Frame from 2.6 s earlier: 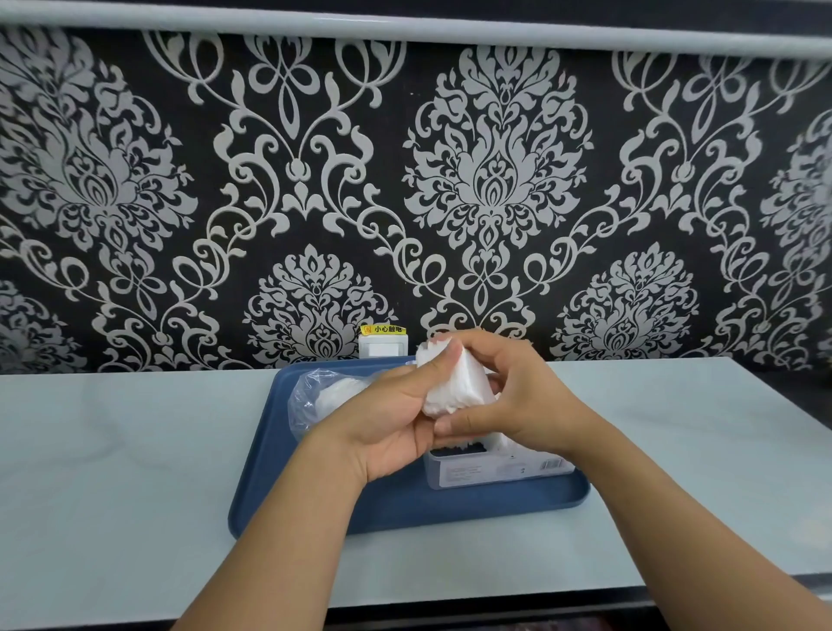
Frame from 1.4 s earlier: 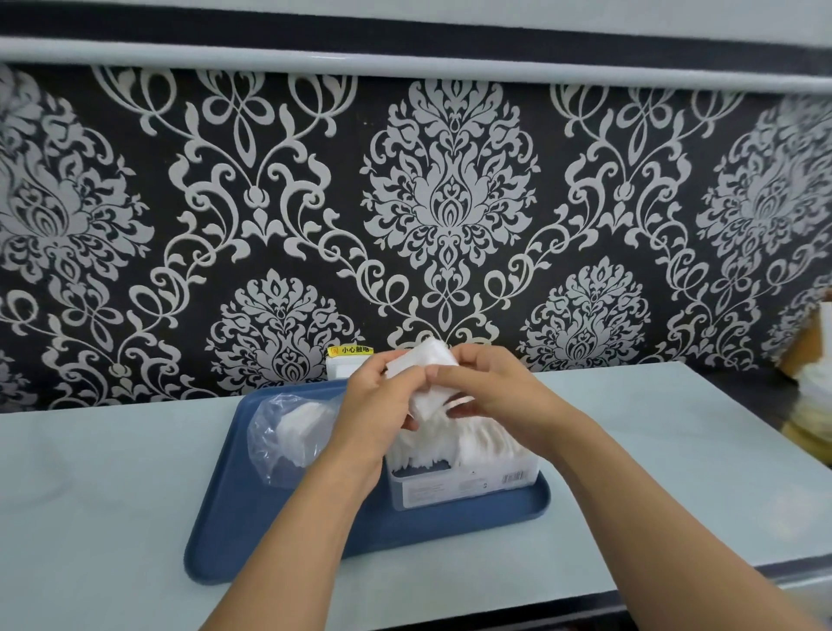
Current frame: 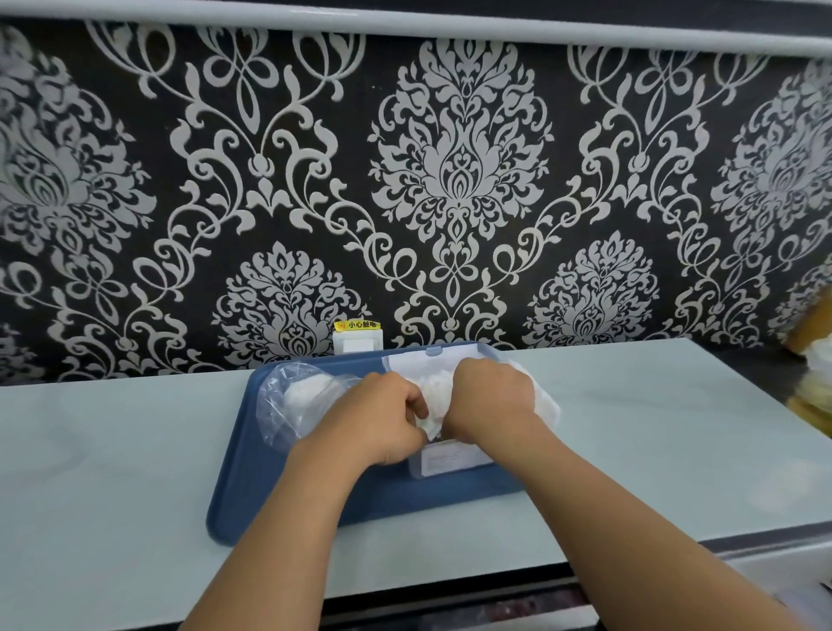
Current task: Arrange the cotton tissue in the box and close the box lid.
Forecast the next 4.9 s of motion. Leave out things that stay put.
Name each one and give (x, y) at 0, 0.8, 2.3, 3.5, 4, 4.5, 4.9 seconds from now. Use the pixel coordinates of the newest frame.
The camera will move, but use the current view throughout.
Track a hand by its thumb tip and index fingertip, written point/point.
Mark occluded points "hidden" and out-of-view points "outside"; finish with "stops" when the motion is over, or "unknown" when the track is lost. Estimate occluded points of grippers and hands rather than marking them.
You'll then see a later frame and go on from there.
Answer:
stack of white cotton tissues: (435, 402) (426, 416) hidden hidden hidden hidden hidden
stack of white cotton tissues: (309, 399) (309, 399) hidden (337, 374) (373, 383) (418, 332) (406, 335)
clear plastic bag: (296, 405) (296, 405) (296, 405) (346, 387) (371, 385) (333, 408) (294, 410)
left hand: (416, 432)/(432, 419) (419, 426)/(438, 413) (339, 324)/(345, 314) (313, 364)/(336, 375) (331, 349)/(351, 365) (274, 371)/(259, 379) (444, 334)/(416, 307)
right hand: (456, 407)/(463, 391) (435, 413)/(447, 422) (397, 369)/(397, 390) (368, 378)/(345, 365) (373, 384)/(370, 375) (426, 323)/(424, 336) (420, 342)/(408, 351)

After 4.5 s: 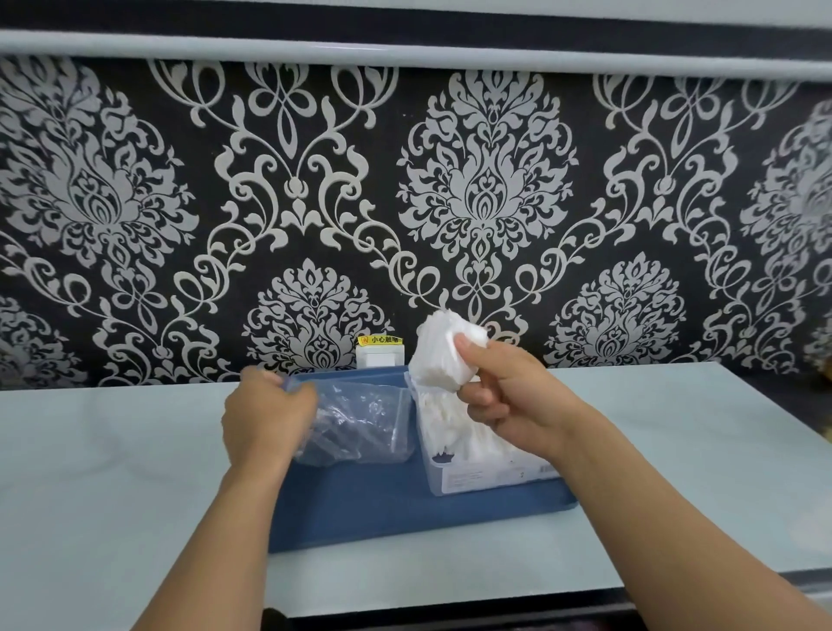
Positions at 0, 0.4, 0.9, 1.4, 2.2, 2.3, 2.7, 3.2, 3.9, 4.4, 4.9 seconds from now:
stack of white cotton tissues: (445, 351) (433, 354) (427, 362) (440, 365) (443, 422) (450, 430) (447, 415) (450, 430) (456, 438) (444, 440) (437, 428)
clear plastic bag: (356, 422) (329, 414) stops
left hand: (301, 383)/(287, 390) (470, 353)/(441, 326) (438, 361)/(466, 356) (453, 379)/(432, 344) (429, 398)/(440, 384) (438, 408)/(445, 388) (435, 425)/(454, 398) (425, 416)/(447, 391) (430, 432)/(443, 413) (423, 435)/(442, 410) (417, 429)/(440, 400)
right hand: (451, 342)/(449, 354) (445, 361)/(433, 368) (408, 373)/(416, 310) (440, 359)/(431, 332) (443, 393)/(458, 417) (446, 400)/(462, 416) (439, 402)/(464, 422) (428, 410)/(472, 427) (442, 431)/(477, 435) (436, 437)/(465, 426) (439, 434)/(456, 429)

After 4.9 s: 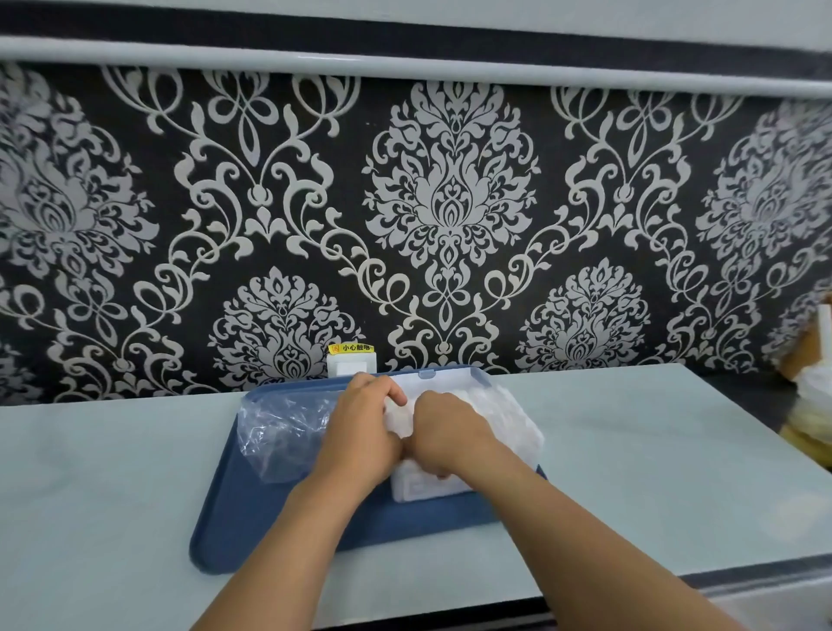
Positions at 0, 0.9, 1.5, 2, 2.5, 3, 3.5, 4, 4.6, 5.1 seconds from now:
clear plastic bag: (282, 433) (282, 433) (282, 433) (282, 433) (282, 433) (282, 433) (282, 433) (282, 433) (282, 433) (180, 427)
plastic tissue box with hinged lid: (465, 445) (465, 445) (465, 445) (465, 445) (448, 439) (442, 440) (435, 440) (439, 440) (431, 412) (421, 409)
left hand: (383, 438)/(405, 407) (394, 379)/(401, 377) (427, 400)/(416, 374) (447, 397)/(430, 373) (376, 417)/(374, 394) (397, 389)/(384, 387) (392, 397)/(369, 376) (427, 477)/(424, 392) (425, 436)/(412, 374) (221, 442)/(220, 445)
right hand: (405, 442)/(422, 437) (369, 463)/(358, 412) (432, 399)/(430, 365) (434, 408)/(441, 371) (501, 403)/(499, 411) (501, 366)/(481, 383) (454, 396)/(473, 370) (466, 477)/(439, 403) (425, 439)/(419, 379) (263, 445)/(264, 400)

